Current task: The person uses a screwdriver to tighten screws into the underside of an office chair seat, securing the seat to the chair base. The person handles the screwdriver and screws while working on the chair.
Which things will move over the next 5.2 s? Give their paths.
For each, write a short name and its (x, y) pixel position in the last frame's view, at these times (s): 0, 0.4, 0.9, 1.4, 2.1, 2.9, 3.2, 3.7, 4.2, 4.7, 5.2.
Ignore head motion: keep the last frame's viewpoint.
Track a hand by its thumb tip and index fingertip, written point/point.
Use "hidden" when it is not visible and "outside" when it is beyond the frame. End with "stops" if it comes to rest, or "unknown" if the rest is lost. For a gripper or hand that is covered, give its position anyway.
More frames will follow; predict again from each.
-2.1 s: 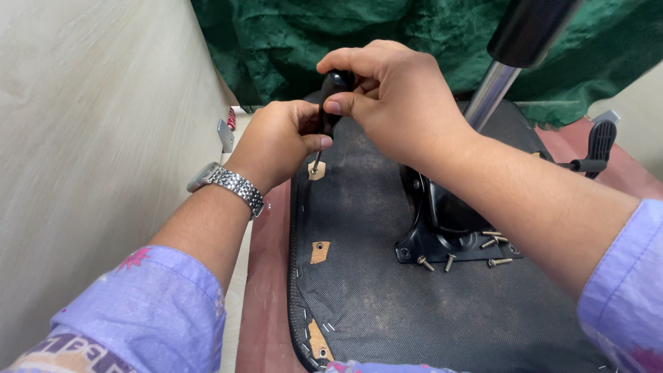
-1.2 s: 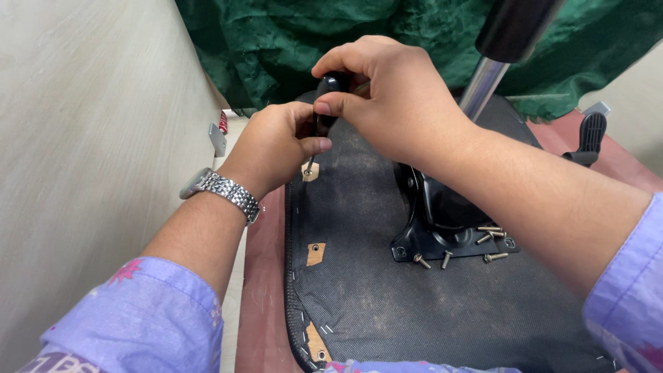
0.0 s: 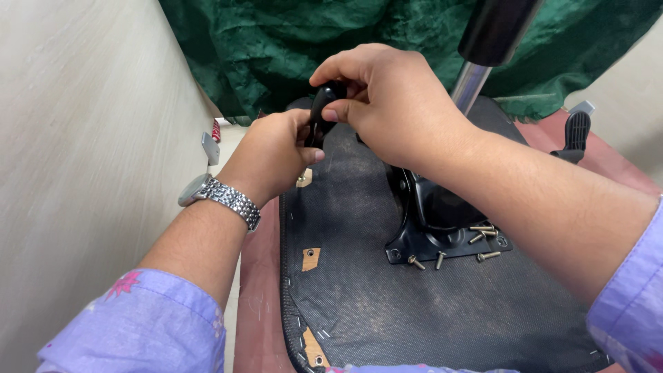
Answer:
left hand: (321, 156)/(322, 131) (323, 150)/(320, 135) (323, 152)/(319, 140) (325, 156)/(321, 139) (325, 160)/(324, 143) (325, 159)/(323, 146) (325, 162)/(319, 149) (324, 162)/(323, 142) stops
right hand: (329, 112)/(319, 81) (323, 112)/(327, 82) (323, 118)/(327, 76) (323, 114)/(327, 72) (331, 112)/(321, 82) (323, 119)/(321, 78) (335, 116)/(315, 92) (331, 113)/(319, 83) (319, 115)/(324, 87) (313, 123)/(321, 93) (316, 121)/(327, 94)

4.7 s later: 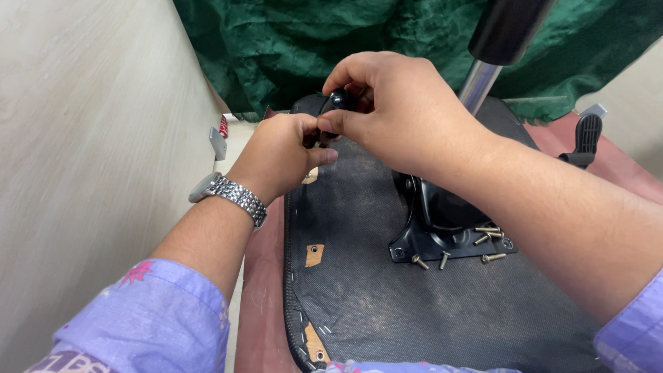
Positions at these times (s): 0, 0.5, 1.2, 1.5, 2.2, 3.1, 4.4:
left hand: (337, 158)/(334, 140) (332, 161)/(332, 142) (333, 161)/(324, 148) (332, 161)/(328, 147) (324, 164)/(320, 145) (325, 157)/(325, 143) (322, 155)/(329, 136)
right hand: (325, 119)/(333, 90) (327, 118)/(339, 92) (324, 131)/(311, 95) (326, 127)/(333, 95) (323, 120)/(313, 99) (319, 122)/(323, 86) (331, 114)/(329, 79)

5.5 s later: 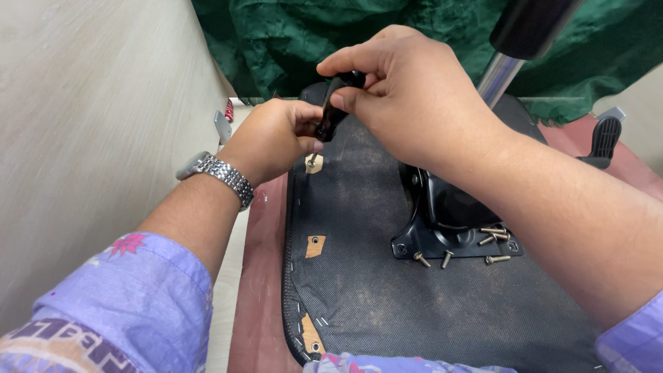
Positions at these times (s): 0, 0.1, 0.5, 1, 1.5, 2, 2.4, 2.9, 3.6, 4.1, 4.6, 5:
left hand: (324, 148)/(337, 130) (327, 147)/(339, 126) (329, 146)/(342, 123) (322, 146)/(342, 123) (325, 146)/(342, 125) (329, 145)/(345, 122) (329, 142)/(341, 119) (331, 145)/(337, 135) (327, 149)/(343, 121) (335, 152)/(336, 141) (323, 148)/(335, 114) (332, 150)/(341, 126)
right hand: (346, 98)/(333, 70) (348, 96)/(321, 68) (347, 93)/(342, 60) (349, 93)/(335, 62) (348, 90)/(343, 62) (351, 88)/(341, 58) (353, 88)/(348, 52) (351, 92)/(342, 65) (356, 96)/(330, 67) (337, 118)/(325, 87) (350, 119)/(328, 96) (333, 108)/(328, 74)

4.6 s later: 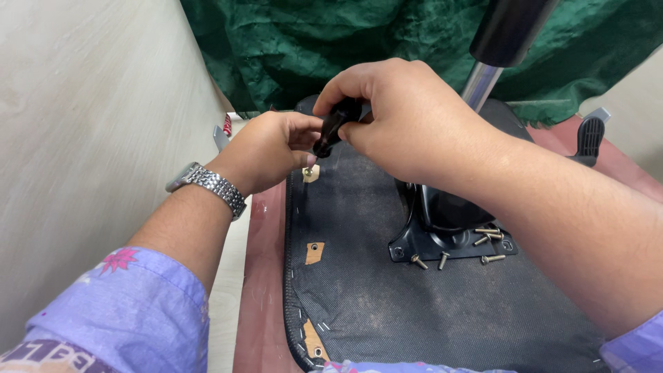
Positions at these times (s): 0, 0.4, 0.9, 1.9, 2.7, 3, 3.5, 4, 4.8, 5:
left hand: (319, 161)/(330, 127) (328, 162)/(336, 138) (327, 162)/(331, 148) (325, 162)/(328, 144) (327, 167)/(330, 152) (328, 165)/(329, 151) (328, 167)/(330, 148) (328, 168)/(326, 155) (328, 169)/(323, 160) (329, 168)/(322, 159)
right hand: (342, 132)/(320, 112) (326, 123)/(319, 91) (322, 129)/(314, 99) (318, 130)/(311, 95) (323, 147)/(307, 125) (322, 141)/(321, 107) (332, 146)/(327, 126) (317, 141)/(318, 109) (330, 153)/(313, 126) (313, 143)/(317, 107)

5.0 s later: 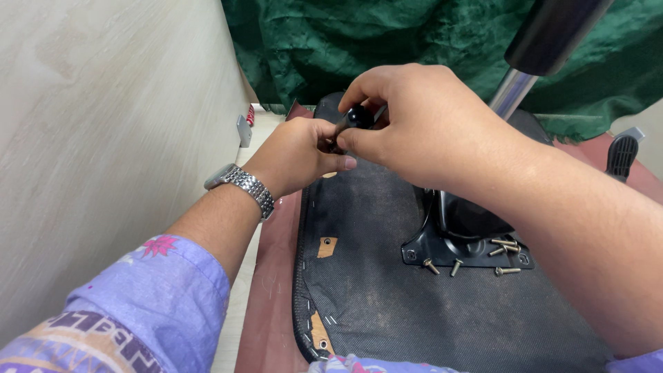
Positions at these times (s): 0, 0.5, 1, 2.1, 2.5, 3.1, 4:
black-handled screwdriver: (349, 125) (353, 118) (374, 157) (366, 195) stops
left hand: (354, 166)/(347, 157) (352, 156)/(355, 139) (328, 178)/(330, 155) (341, 169)/(335, 162) (342, 166)/(323, 164) (342, 170)/(330, 157) (340, 171)/(330, 154)
right hand: (346, 141)/(351, 105) (358, 135)/(347, 106) (379, 171)/(379, 142) (376, 251)/(359, 213) stops

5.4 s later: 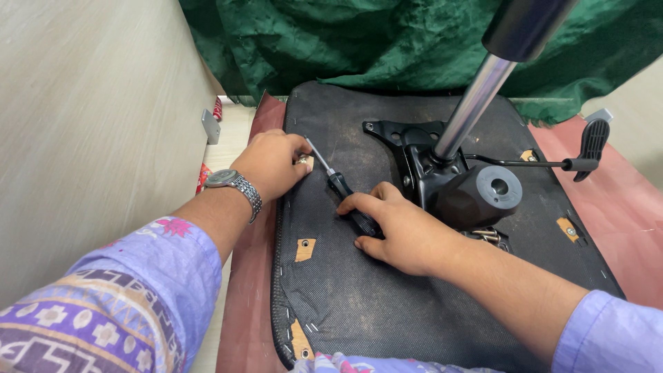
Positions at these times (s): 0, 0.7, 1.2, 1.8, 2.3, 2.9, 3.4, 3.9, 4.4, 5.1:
black-handled screwdriver: (341, 188) (344, 192) (346, 193) (346, 194) (348, 194) stops
left hand: (313, 163)/(310, 148) (308, 163)/(295, 162) (308, 164)/(291, 164) (313, 155)/(292, 165) (308, 168)/(304, 159) (315, 163)/(300, 162) (312, 167)/(312, 154) (310, 164)/(315, 153) (314, 155)/(292, 160) (316, 141)/(300, 151)
right hand: (353, 248)/(335, 209) (359, 256)/(335, 214) (358, 257)/(336, 215) (362, 257)/(341, 209) (370, 261)/(346, 208) (358, 259)/(347, 202) (367, 263)/(342, 209) stops

